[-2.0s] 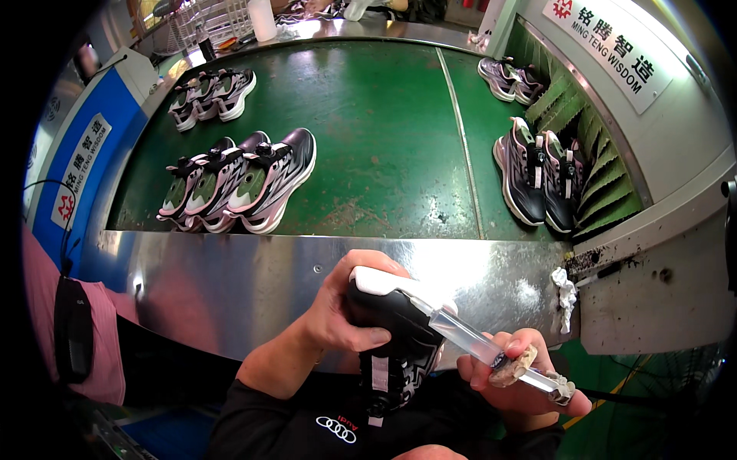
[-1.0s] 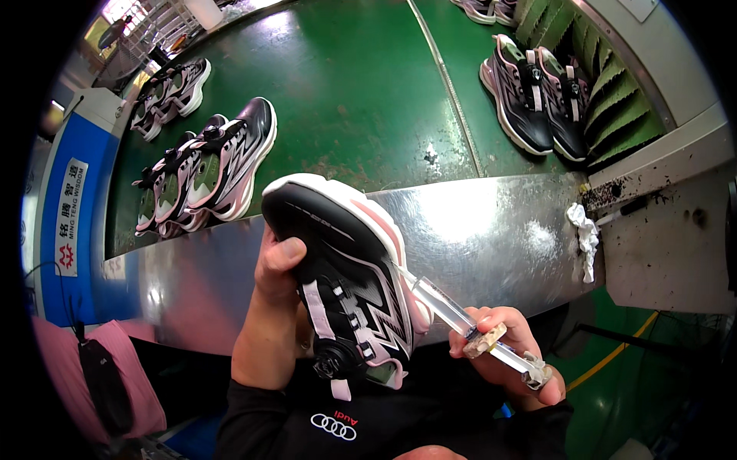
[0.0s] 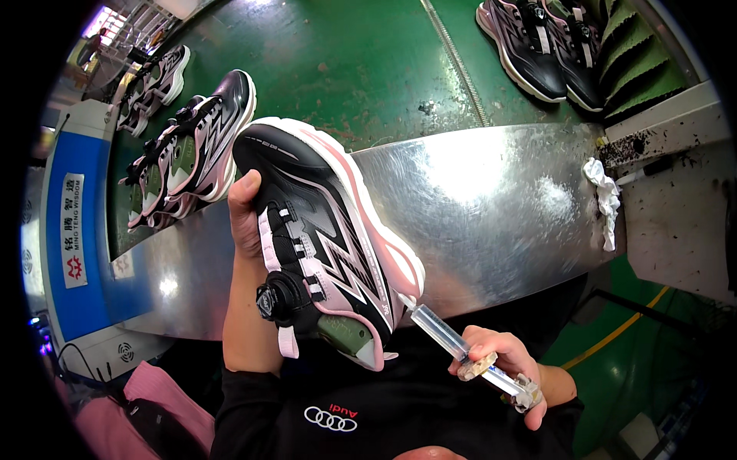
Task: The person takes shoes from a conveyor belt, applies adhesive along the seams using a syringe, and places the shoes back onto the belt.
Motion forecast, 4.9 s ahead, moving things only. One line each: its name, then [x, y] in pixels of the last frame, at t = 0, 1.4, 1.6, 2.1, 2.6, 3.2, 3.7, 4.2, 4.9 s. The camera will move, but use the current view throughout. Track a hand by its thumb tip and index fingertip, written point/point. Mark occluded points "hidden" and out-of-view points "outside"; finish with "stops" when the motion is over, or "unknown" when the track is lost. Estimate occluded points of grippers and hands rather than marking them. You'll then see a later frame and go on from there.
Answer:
clear syringe with taped grip: [466, 354] [444, 337] [438, 337] [427, 345] [425, 359] [445, 399] [505, 442] [520, 427] [483, 400]
black and pink sneaker: [322, 242] [291, 263] [294, 265] [300, 278] [325, 295] [340, 302] [365, 296] [390, 279] [391, 252]
left hand: [242, 174]/[283, 139] [201, 250]/[217, 233] [201, 266]/[220, 248] [220, 313]/[220, 285] [260, 357]/[264, 313] [321, 384]/[347, 330] [393, 368]/[425, 336] [442, 332]/[459, 267] [440, 314]/[472, 283]
right hand: [538, 433]/[468, 351] [480, 424]/[441, 334] [467, 424]/[434, 333] [455, 429]/[425, 343] [449, 441]/[423, 356] outside/[432, 393] outside/[498, 450] outside/[518, 445] [442, 451]/[469, 414]

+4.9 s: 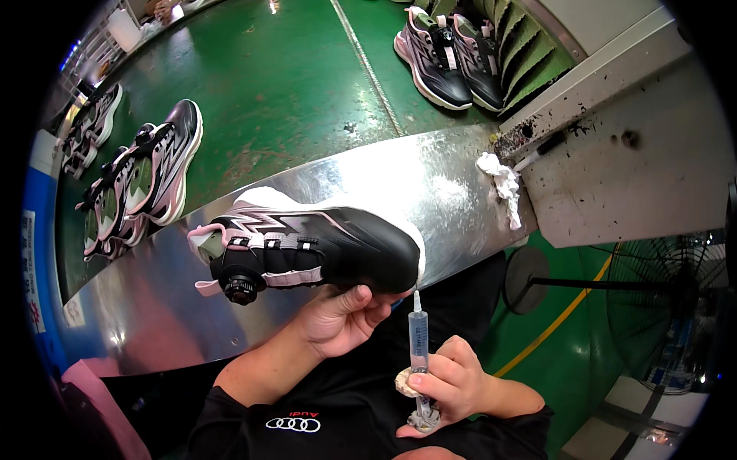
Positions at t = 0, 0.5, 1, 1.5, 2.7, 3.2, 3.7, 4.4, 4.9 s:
clear syringe with taped grip: [420, 366] [417, 361] [465, 295] [442, 225] [442, 232] [461, 246] [453, 257] [358, 300] [368, 297]
black and pink sneaker: [311, 244] [309, 238] [292, 271] [352, 98] [401, 60] stops
black and pink sneaker: [167, 163] [167, 163] [167, 163] [167, 163] [210, 201] [234, 236] [267, 261] [250, 300] [252, 296]
left hand: [359, 290]/[383, 264] [358, 283]/[387, 261] [319, 340]/[338, 299] [342, 148]/[348, 138] [192, 264]/[156, 207] [192, 175]/[199, 170] [227, 224]/[234, 171] [258, 300]/[235, 229] [255, 293]/[236, 216]
right hand: [401, 426]/[408, 376] [394, 418]/[406, 372] [421, 362]/[474, 303] [407, 272]/[445, 214] [407, 285]/[442, 221] [449, 297]/[470, 222] [541, 351]/[452, 230] [558, 365]/[356, 279] [549, 362]/[372, 280]

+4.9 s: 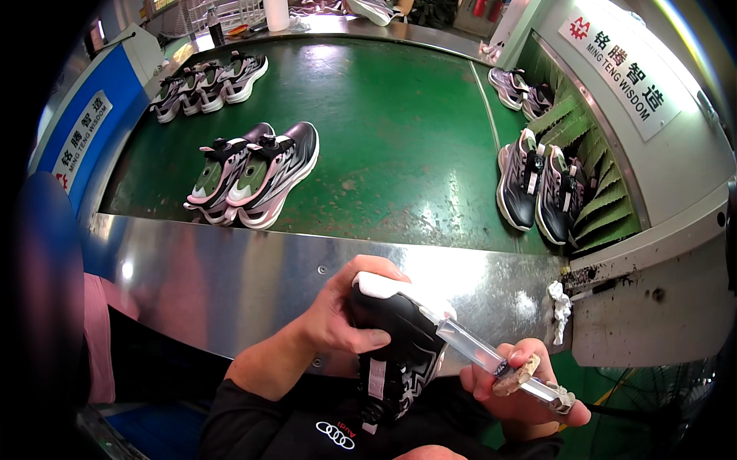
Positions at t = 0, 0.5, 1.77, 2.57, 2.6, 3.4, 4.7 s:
clear syringe with taped grip: [503, 368] [492, 365] [464, 402] [453, 396] [453, 395] [432, 395] [504, 447]
black and pink sneaker: [395, 345] [392, 328] [362, 310] [326, 316] [320, 317] [318, 332] [397, 335]
left hand: [384, 340]/[394, 275] [370, 315]/[378, 250] [331, 236]/[366, 222] [279, 236]/[301, 238] [273, 238]/[295, 239] [241, 335]/[248, 318] [409, 402]/[434, 385]
right hand: [590, 416]/[516, 358] [567, 423]/[505, 356] [520, 455]/[466, 397] [498, 452]/[451, 394] [496, 452]/[450, 393] outside/[433, 391] outside/[498, 449]

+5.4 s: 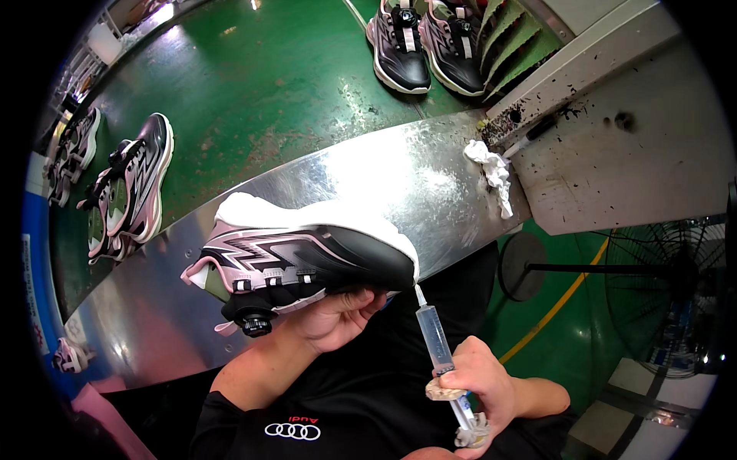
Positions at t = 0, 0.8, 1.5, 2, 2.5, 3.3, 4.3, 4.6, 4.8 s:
clear syringe with taped grip: [446, 374] [411, 359] [445, 259] [424, 228] [420, 227] [442, 240] [386, 287] [363, 292] [351, 288]
black and pink sneaker: [299, 255] [292, 238] [264, 282] [360, 55] stops
black and pink sneaker: [140, 181] [140, 181] [140, 181] [140, 181] [148, 173] [222, 250] [279, 275] [287, 284] [291, 285]
left hand: [364, 294]/[369, 262] [357, 284]/[380, 255] [283, 361]/[302, 311] [331, 134]/[337, 127] [143, 246]/[120, 224] [194, 311]/[159, 254] [230, 276]/[217, 205] [252, 292]/[221, 214] [257, 299]/[226, 220]
right hand: outside/[442, 382] [390, 411]/[398, 370] [406, 311]/[446, 251] [387, 281]/[422, 215] [385, 281]/[420, 214] [426, 297]/[442, 219] [569, 346]/[389, 261] [556, 341]/[348, 272] [558, 345]/[342, 272]

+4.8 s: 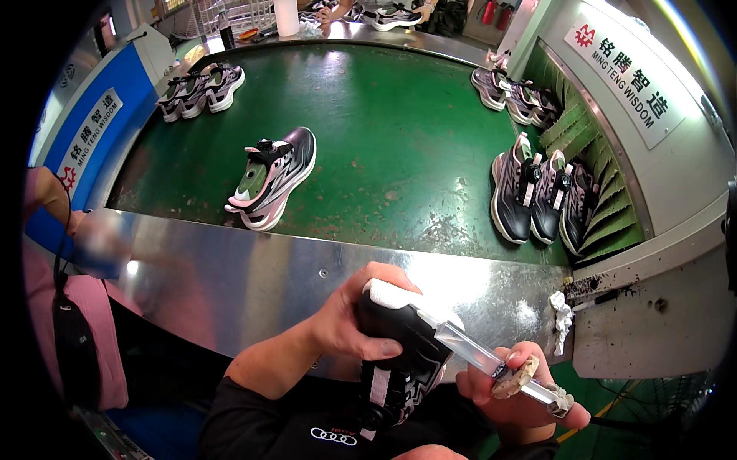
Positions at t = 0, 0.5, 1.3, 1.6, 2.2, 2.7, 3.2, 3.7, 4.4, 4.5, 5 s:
clear syringe with taped grip: [502, 370] [500, 373] [475, 376] [471, 390] [465, 409] [455, 405] [439, 397] [431, 404] [423, 414] [423, 415] [442, 425]
black and pink sneaker: [405, 351] [397, 346] [387, 315] [379, 311] [371, 314] [349, 322] [323, 331] [332, 342] [347, 354] [352, 354] [380, 353]
left hand: [395, 352]/[406, 286] [388, 341]/[395, 273] [370, 281]/[392, 243] [358, 255]/[382, 237] [344, 231]/[371, 231] [302, 240]/[325, 240] [251, 296]/[256, 282] [248, 341]/[248, 332] [269, 378]/[269, 352] [275, 391]/[279, 359] [333, 422]/[342, 379]
right hand: [592, 422]/[514, 360] [576, 433]/[513, 366] [537, 433]/[480, 367] unknown

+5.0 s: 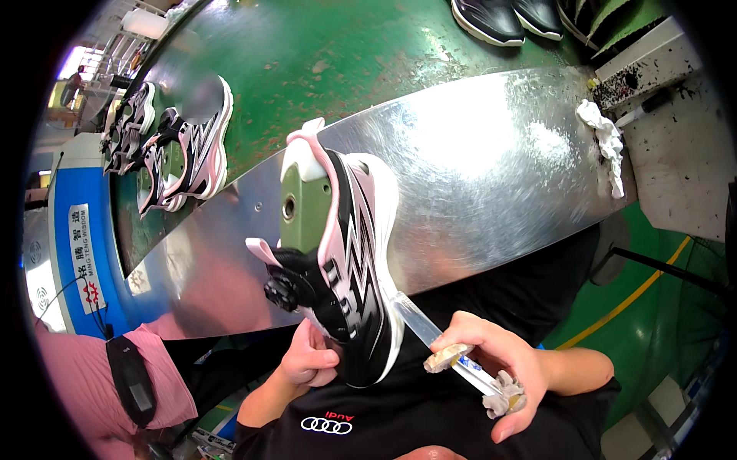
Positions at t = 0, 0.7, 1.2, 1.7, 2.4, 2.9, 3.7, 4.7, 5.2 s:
clear syringe with taped grip: [447, 350] [545, 396] [545, 382] [516, 359] [500, 351] [538, 221] [526, 201] [555, 207] [564, 219]
black and pink sneaker: [342, 264] [380, 236] [393, 224] [398, 207] [388, 193] [339, 265] outside stops
black and pink sneaker: [199, 144] [199, 144] [199, 144] [199, 144] [199, 144] [199, 144] [199, 144] [278, 194] [334, 186]
left hand: [335, 359]/[345, 300] [429, 311]/[456, 268] [454, 284]/[470, 221] [462, 264]/[486, 226] [457, 251]/[487, 224] [341, 354]/[362, 288] [208, 216]/[192, 206] [228, 189]/[231, 166] [303, 116]/[300, 86]
right hand: [488, 440]/[435, 342] outside/[544, 403] outside/[542, 400] [475, 426]/[504, 372] [462, 403]/[488, 363] [493, 273]/[537, 205] [484, 254]/[527, 184] [525, 257]/[559, 171] [566, 316]/[560, 188]

